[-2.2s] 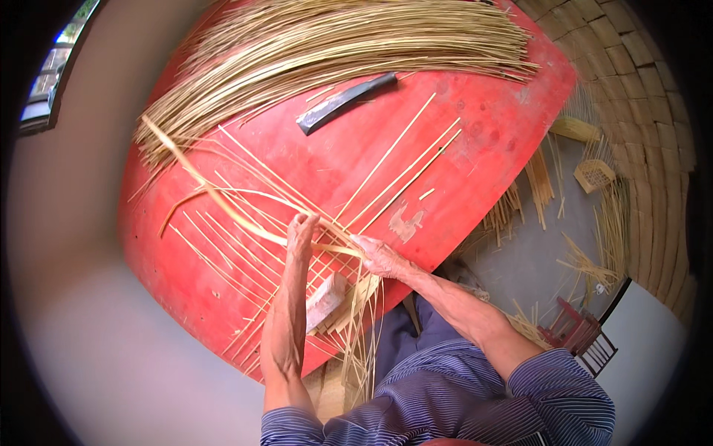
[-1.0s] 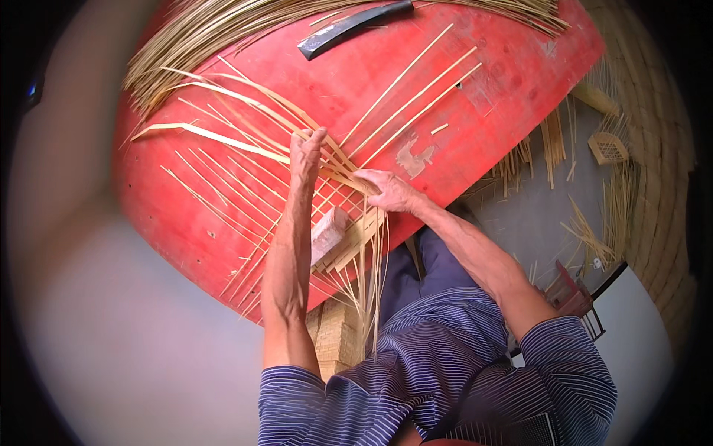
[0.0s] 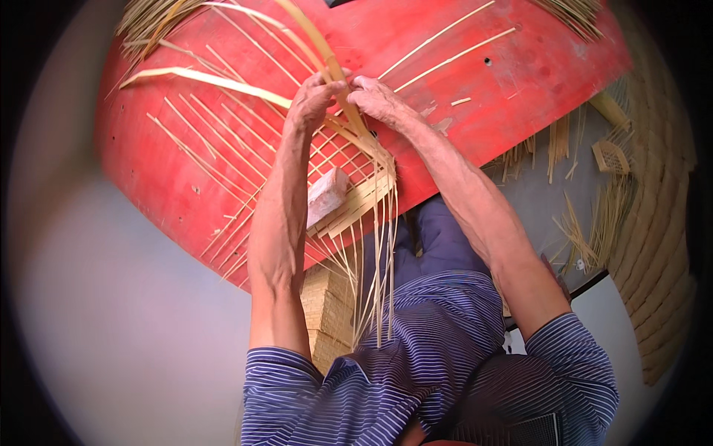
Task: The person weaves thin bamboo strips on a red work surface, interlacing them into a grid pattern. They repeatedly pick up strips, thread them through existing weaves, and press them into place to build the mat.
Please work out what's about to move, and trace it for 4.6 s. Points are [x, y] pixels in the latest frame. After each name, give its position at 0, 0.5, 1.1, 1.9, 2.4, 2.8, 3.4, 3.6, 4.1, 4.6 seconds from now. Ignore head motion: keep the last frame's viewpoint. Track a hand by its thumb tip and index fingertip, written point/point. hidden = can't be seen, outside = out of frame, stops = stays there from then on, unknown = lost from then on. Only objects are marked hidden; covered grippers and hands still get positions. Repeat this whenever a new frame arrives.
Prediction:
bunch of flat bamboo strips: [317, 69] [326, 91] [343, 105] [358, 102] [362, 101] [354, 103] [329, 80] [324, 75] [323, 85] [324, 75]
thin bamboo strip: hidden hidden [422, 219] [420, 207] [408, 222] [395, 236] [373, 237] [364, 235] [352, 243] [332, 249]
left hand: [343, 82]/[345, 73] [351, 113]/[347, 108] [373, 135]/[365, 122] [380, 133]/[372, 123] [378, 131]/[376, 125] [373, 136]/[371, 129] [346, 88]/[346, 86] [350, 93]/[351, 87] [352, 119]/[339, 111] [339, 82]/[340, 82]
right hand: [348, 96]/[350, 93] [349, 102]/[353, 81] [365, 127]/[358, 116] [387, 113]/[381, 122] [386, 124]/[380, 126] [374, 138]/[374, 133] [379, 135]/[376, 122] [378, 133]/[375, 120] [381, 132]/[373, 116] [377, 139]/[368, 117]

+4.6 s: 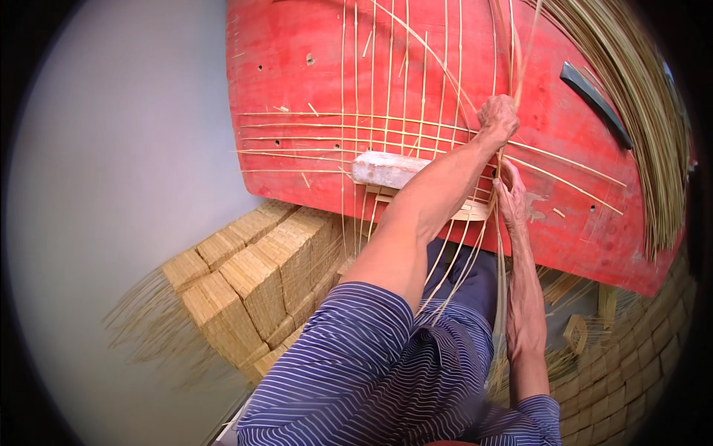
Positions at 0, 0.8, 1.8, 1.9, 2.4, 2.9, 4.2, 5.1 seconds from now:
bunch of flat bamboo strips: [507, 103] [515, 110] [506, 123] [510, 124] [509, 128] [508, 129] [503, 93] [498, 91]
thin bamboo strip: [500, 248] [509, 268] stops
thin bamboo strip: [565, 182] hidden [547, 246] [546, 248] [552, 245] [553, 242] [501, 270] [514, 276]
left hand: [510, 118]/[508, 117] [530, 125]/[538, 121] [495, 162]/[490, 143] [498, 164]/[493, 143] [501, 165]/[497, 149] [501, 165]/[498, 150] [510, 100]/[513, 92] [519, 107]/[505, 85]
right hand: [496, 179]/[503, 159] [546, 140]/[532, 133] [507, 161]/[507, 149] [509, 161]/[509, 150] [507, 166]/[508, 157] [505, 167]/[507, 157] [497, 167]/[505, 141] [499, 169]/[508, 140]

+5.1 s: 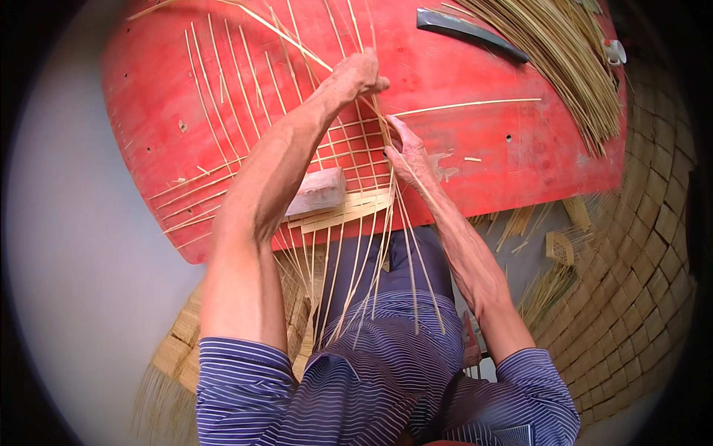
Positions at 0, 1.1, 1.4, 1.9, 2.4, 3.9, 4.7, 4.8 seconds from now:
bunch of flat bamboo strips: [359, 74] [375, 59] [377, 55] [373, 79] [381, 90] [382, 95] [369, 53] [367, 47]
thin bamboo strip: [422, 259] [435, 248] stops
thin bamboo strip: [465, 104] [436, 8] [404, 1] [441, 202] [476, 198] [478, 211] [424, 212] [426, 216]
left hand: [386, 79]/[365, 64] [385, 64]/[393, 57] [393, 64]/[400, 50] [387, 95]/[397, 92] [386, 130]/[383, 110] [388, 128]/[388, 121] [376, 76]/[384, 69] [374, 73]/[379, 68]
right hand: [390, 148]/[387, 116] [418, 71]/[406, 75] [381, 87]/[384, 74] [399, 95]/[393, 77] [393, 100]/[391, 99] [397, 130]/[397, 123] [387, 136]/[389, 124] [389, 135]/[392, 123]

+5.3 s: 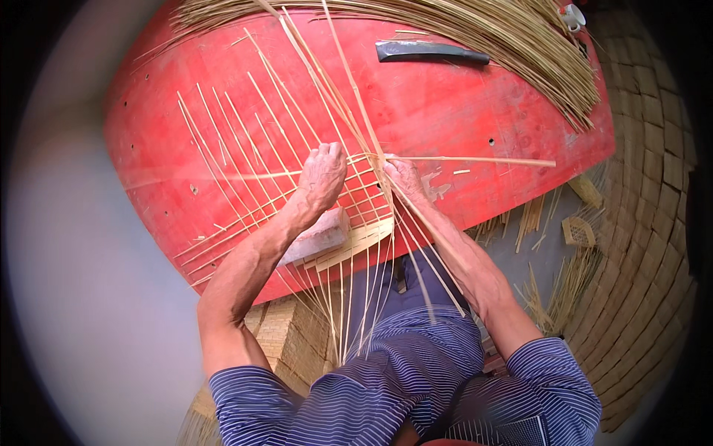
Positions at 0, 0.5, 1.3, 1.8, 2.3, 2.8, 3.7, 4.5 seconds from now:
bunch of flat bamboo strips: [362, 136] [357, 123] [352, 132] [354, 151] [353, 145] [356, 148] [350, 152] [354, 141]
thin bamboo strip: [435, 240] [438, 245] [442, 230] [440, 226] [451, 212] [451, 214] [459, 223] [448, 172]
left hand: [337, 167]/[337, 162] [352, 128]/[348, 117] [342, 151]/[331, 128] [333, 175]/[328, 165] [366, 159]/[363, 158] [361, 139]/[360, 134] [374, 156]/[379, 153] [370, 111]/[363, 115]

